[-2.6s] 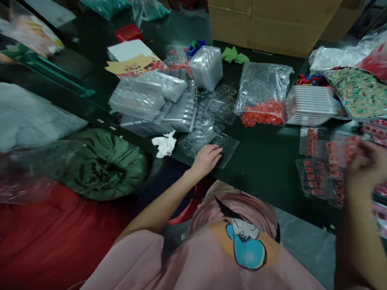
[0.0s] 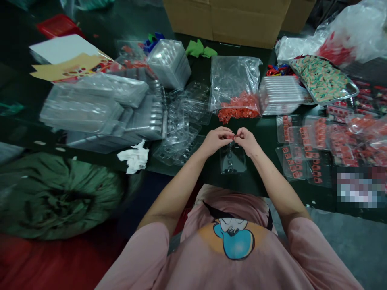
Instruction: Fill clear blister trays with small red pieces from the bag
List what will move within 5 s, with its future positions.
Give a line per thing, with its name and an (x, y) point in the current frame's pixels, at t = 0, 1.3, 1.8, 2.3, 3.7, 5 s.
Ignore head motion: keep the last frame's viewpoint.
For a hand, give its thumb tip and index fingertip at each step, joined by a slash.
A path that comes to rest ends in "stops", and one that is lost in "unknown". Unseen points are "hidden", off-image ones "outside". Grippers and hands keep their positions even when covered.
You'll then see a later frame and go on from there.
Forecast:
small red piece: (233, 137) (227, 144) stops
small red piece: hidden (228, 123) (226, 131) (226, 136) (219, 140) (229, 149)
small red piece: hidden hidden hidden hidden (221, 127) (230, 129)
left hand: (233, 141)/(234, 137) (225, 141)/(226, 136) (228, 134)/(227, 130) (227, 141)/(226, 136) (219, 142)/(219, 136) (231, 153)/(234, 149)
right hand: (233, 138)/(238, 136) (228, 126)/(225, 123) (227, 134)/(228, 130) (228, 140)/(224, 136) (204, 201)/(203, 203) (230, 134)/(225, 130)

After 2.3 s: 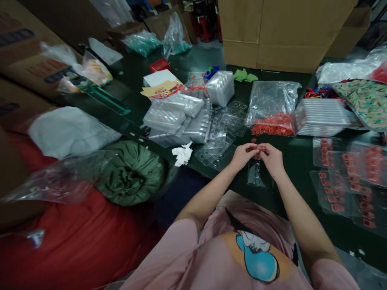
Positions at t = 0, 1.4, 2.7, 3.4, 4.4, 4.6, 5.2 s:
small red piece: (258, 147) (254, 149) (260, 159) (260, 160) (263, 162) stops
small red piece: hidden (255, 139) (263, 141) (260, 165) stops
small red piece: hidden hidden hidden hidden (257, 144) (259, 156) (261, 164)
left hand: (259, 151)/(258, 148) (251, 151)/(251, 147) (260, 164)/(263, 161) (255, 162)/(259, 161) (259, 148)/(262, 144) (261, 159)/(262, 153) (263, 164)/(260, 162)
right hand: (260, 151)/(257, 147) (229, 203)/(228, 205) (261, 146)/(258, 142) (259, 169)/(257, 169) (269, 165)/(266, 162) (271, 163)/(268, 159) (264, 166)/(262, 164)

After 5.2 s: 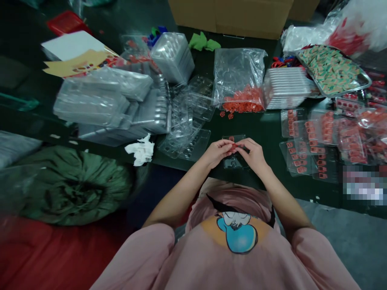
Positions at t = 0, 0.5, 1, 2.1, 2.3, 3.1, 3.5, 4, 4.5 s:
clear blister tray: (235, 151) (235, 151) (236, 150) (237, 151) (237, 149) (239, 151) (241, 150) (251, 142) (256, 145)
small red piece: (234, 147) (234, 153) (234, 155) stops
small red piece: hidden hidden hidden (243, 147) (236, 161) (235, 163) (237, 162) (248, 154) (248, 154)
left hand: (234, 147)/(233, 145) (235, 155)/(234, 151) (233, 160)/(236, 159) (228, 159)/(231, 157) (232, 165)/(234, 162) (232, 166)/(234, 163) (236, 166)/(239, 165) (241, 157)/(241, 147) (246, 156)/(242, 146)
right hand: (237, 148)/(234, 147) (240, 150)/(237, 150) (244, 149)/(241, 151) (242, 146)/(241, 144) (238, 163)/(236, 161) (236, 166)/(233, 166) (238, 164)/(236, 164) (264, 152)/(262, 142) (266, 151)/(269, 139)

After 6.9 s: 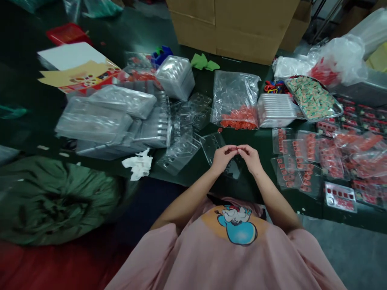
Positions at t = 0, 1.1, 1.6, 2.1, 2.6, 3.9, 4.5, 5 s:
clear blister tray: (230, 164) (230, 164) (230, 164) (230, 164) (237, 167) (238, 162) stops
clear blister tray: (213, 147) (213, 147) (213, 147) (213, 147) (217, 153) (216, 161) stops
small red piece: (237, 149) (238, 162) (235, 156) (234, 152) (237, 153) (236, 152) (238, 149) (238, 149)
left hand: (237, 152)/(237, 148) (239, 164)/(235, 160) (233, 155)/(230, 153) (231, 167)/(235, 167) (220, 149)/(222, 144) (225, 156)/(228, 153) (226, 137)/(229, 136) (226, 137)/(231, 134)
right hand: (238, 150)/(237, 148) (239, 164)/(242, 159) (237, 159)/(236, 155) (234, 152)/(233, 151) (237, 155)/(234, 153) (238, 156)/(236, 155) stops

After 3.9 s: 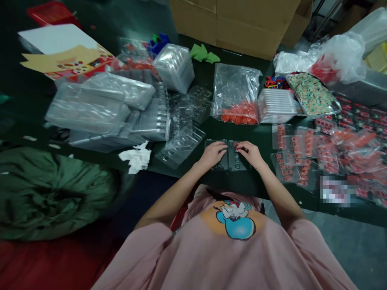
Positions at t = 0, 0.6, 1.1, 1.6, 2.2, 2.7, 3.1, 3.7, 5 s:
small red piece: hidden hidden (228, 128) (233, 135) (239, 149) stops
small red piece: hidden hidden hidden hidden (230, 131) (230, 130) (232, 128) (239, 150) (240, 154)
left hand: (225, 151)/(228, 148) (226, 132)/(229, 131) (226, 131)/(231, 129) (232, 138)/(234, 130) (235, 148)/(237, 140) (227, 135)/(232, 133) (231, 133)/(235, 133) (240, 154)/(239, 146) (241, 160)/(242, 160)
right hand: (238, 151)/(236, 149) (236, 151)/(234, 152) (237, 151)/(234, 152) (235, 140)/(232, 135) (242, 153)/(239, 151) (237, 154)/(235, 154) (241, 154)/(238, 149) (239, 154)/(237, 149) (250, 157)/(249, 157)

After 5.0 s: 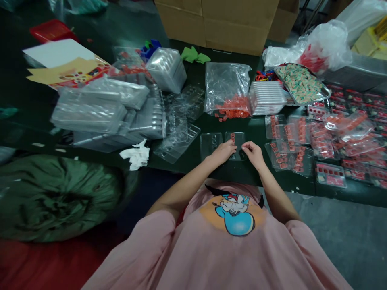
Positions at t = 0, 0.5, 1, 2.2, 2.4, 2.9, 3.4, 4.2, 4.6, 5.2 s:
clear blister tray: (235, 147) (235, 146) (235, 145) (235, 145) (235, 145) (235, 145) (236, 145) (246, 145) stops
small red piece: hidden hidden (223, 119) (236, 149) (234, 149) (232, 148) (235, 146) (235, 146) hidden hidden
left hand: (235, 151)/(237, 152) (236, 151)/(237, 155) (236, 149)/(237, 152) (235, 157)/(238, 153) (232, 153)/(233, 150) (227, 155)/(231, 155) (229, 155)/(232, 151) (222, 144)/(226, 141) (223, 140)/(226, 135) (212, 142)/(214, 137)
right hand: (243, 147)/(243, 148) (232, 129)/(230, 129) (227, 125)/(225, 121) (236, 152)/(238, 153) (237, 152)/(237, 152) (237, 165)/(234, 163) (235, 157)/(233, 155) (245, 156)/(243, 156) (222, 125)/(220, 122) (224, 139)/(221, 136)

